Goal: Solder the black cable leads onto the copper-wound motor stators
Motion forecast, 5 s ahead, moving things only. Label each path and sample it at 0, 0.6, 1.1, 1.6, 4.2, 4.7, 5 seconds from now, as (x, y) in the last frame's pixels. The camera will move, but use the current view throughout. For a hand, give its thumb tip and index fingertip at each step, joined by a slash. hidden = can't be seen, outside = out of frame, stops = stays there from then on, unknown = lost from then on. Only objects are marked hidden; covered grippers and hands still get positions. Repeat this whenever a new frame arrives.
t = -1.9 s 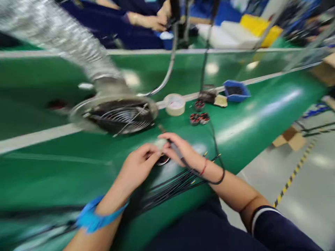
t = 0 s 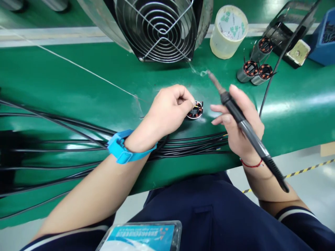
black-handled soldering iron: (245, 127) (221, 108) (210, 113) (211, 110) (234, 102) (234, 107) (235, 110)
copper-wound motor stator: (195, 110) (194, 111) (194, 121) (196, 118) (212, 113) (209, 120) (210, 118)
thin silver solder wire: (89, 72) (32, 42) (55, 54) hidden (75, 22) (57, 14) outside
left hand: (191, 103)/(191, 106) (193, 103)/(190, 109) (200, 114)/(192, 117) (198, 111)/(189, 113) (211, 107)/(204, 111) (213, 109)/(204, 114) (213, 111)/(206, 114)
right hand: (223, 114)/(225, 90) (201, 107)/(204, 88) (195, 120)/(194, 105) (200, 112)/(197, 90) (213, 109)/(219, 90) unknown

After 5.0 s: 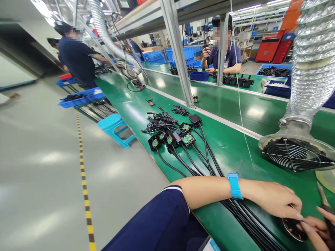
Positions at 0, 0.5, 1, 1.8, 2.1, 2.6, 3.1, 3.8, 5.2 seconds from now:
copper-wound motor stator: (294, 228) (271, 193) (248, 139) (249, 141) (249, 141) (243, 136) (244, 136) (247, 137) (247, 137)
copper-wound motor stator: outside outside outside outside outside outside outside outside (279, 209)
thin silver solder wire: (242, 125) (235, 129) (222, 123) (246, 132) (218, 121) (214, 115) (209, 116) hidden (232, 126)
left hand: (304, 225)/(294, 219) (276, 184)/(271, 187) (254, 133)/(256, 136) (285, 205)/(282, 209) (246, 130)/(244, 128) (238, 133)/(239, 131) (237, 135)/(233, 135) unknown

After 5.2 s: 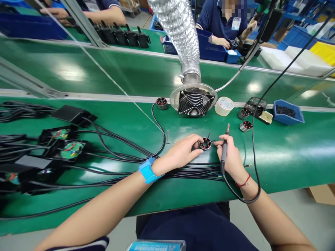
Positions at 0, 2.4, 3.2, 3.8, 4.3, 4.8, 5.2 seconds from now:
black-handled soldering iron: (225, 151) (226, 138) (215, 149) (249, 157) (247, 155) (227, 157) (228, 159)
thin silver solder wire: (128, 98) (137, 88) (137, 107) (141, 122) (145, 125) (147, 121) (143, 125)
black cable with leads: hidden hidden hidden (205, 151) (209, 154) (201, 178) (202, 179)
left hand: (200, 150)/(202, 145) (194, 140)/(194, 144) (199, 142)/(197, 144) (199, 157)/(197, 157) (201, 160)/(195, 160) (205, 153)/(199, 166) (211, 160)/(207, 174)
right hand: (218, 146)/(218, 137) (210, 137)/(214, 129) (201, 148)/(208, 131) (235, 146)/(242, 137) (227, 147)/(237, 134) (207, 159)/(216, 138) (207, 160)/(217, 141)

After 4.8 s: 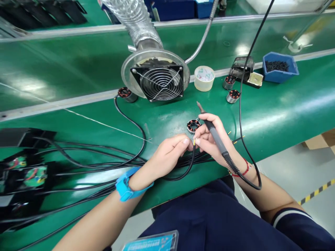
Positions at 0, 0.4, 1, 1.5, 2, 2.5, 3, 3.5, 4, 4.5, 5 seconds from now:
black-handled soldering iron: (215, 136) (213, 140) (220, 135) (223, 149) (220, 149) (221, 150) (216, 141) (205, 127) (205, 125) (201, 125) (196, 130)
thin silver solder wire: (94, 121) (86, 128) (92, 122) (100, 121) (107, 123) (108, 122) (109, 122) (108, 120) (104, 121) stops
black cable with leads: (191, 165) (188, 169) (172, 153) (171, 152) (171, 151) (171, 151) (171, 151) (171, 150) (173, 149) (172, 152) (171, 154)
left hand: (190, 139)/(188, 153) (196, 145)/(196, 159) (184, 130)/(182, 132) (182, 126)/(181, 129) (180, 126)/(180, 127) (180, 125)/(180, 127) (181, 126)/(181, 126) (181, 126)/(181, 127) (179, 125)/(178, 123) (182, 125)/(178, 126) (181, 125)/(177, 126)
right hand: (193, 144)/(199, 119) (190, 146)/(196, 122) (203, 129)/(204, 113) (206, 144)/(204, 137) (202, 144)/(199, 137) (204, 145)/(201, 138) (199, 137)/(196, 120) (192, 129)/(188, 112) (193, 125)/(192, 108) (191, 123)/(187, 111) (187, 128)/(180, 117)

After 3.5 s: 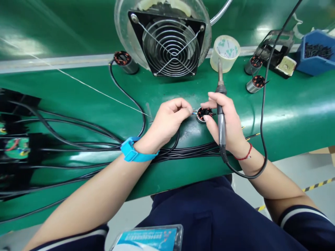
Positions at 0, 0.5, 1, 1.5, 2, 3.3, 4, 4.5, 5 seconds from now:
black-handled soldering iron: (221, 119) (221, 116) (216, 115) (210, 121) (219, 115) (223, 114) (263, 145) (262, 152) (260, 152)
thin silver solder wire: (99, 91) (94, 92) (93, 91) (93, 91) (97, 76) (124, 84) (136, 93) (139, 94) (139, 95)
black cable with leads: (177, 139) (179, 139) (178, 142) (176, 144) (175, 147) hidden hidden hidden hidden
left hand: (190, 113)/(191, 114) (189, 112)/(188, 109) (192, 112)/(187, 113) (192, 111)/(187, 112) (194, 110)/(191, 113) (206, 110)/(202, 116) (203, 112)/(202, 117) stops
right hand: (204, 118)/(204, 96) (207, 113)/(210, 92) (204, 111)/(203, 95) (199, 117)/(193, 102) (203, 114)/(206, 92) (211, 120)/(213, 95) (247, 137)/(248, 124) (239, 140)/(232, 134) (238, 140)/(232, 132)

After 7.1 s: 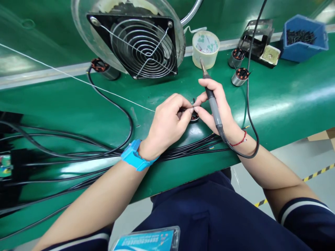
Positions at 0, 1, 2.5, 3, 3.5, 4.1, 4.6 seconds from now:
black-handled soldering iron: (214, 106) (239, 107) (234, 132) (214, 107) (219, 105) (212, 118) (214, 113)
copper-wound motor stator: (194, 114) (191, 117) (189, 117) (191, 116) (194, 118) (194, 123) (196, 120)
thin silver solder wire: (99, 89) (104, 95) (110, 100) (101, 95) (89, 87) (90, 90) (93, 89)
left hand: (188, 110)/(189, 113) (187, 111)/(186, 112) (185, 109)/(185, 111) (187, 110)/(186, 112) (186, 110)/(184, 112) (191, 115)/(187, 120) (188, 112)/(183, 114)
right hand: (195, 108)/(198, 83) (217, 96)/(215, 77) (212, 125)/(215, 112) (195, 113)/(191, 91) (194, 112)/(196, 92) (195, 123)/(188, 108) (196, 120)/(191, 96)

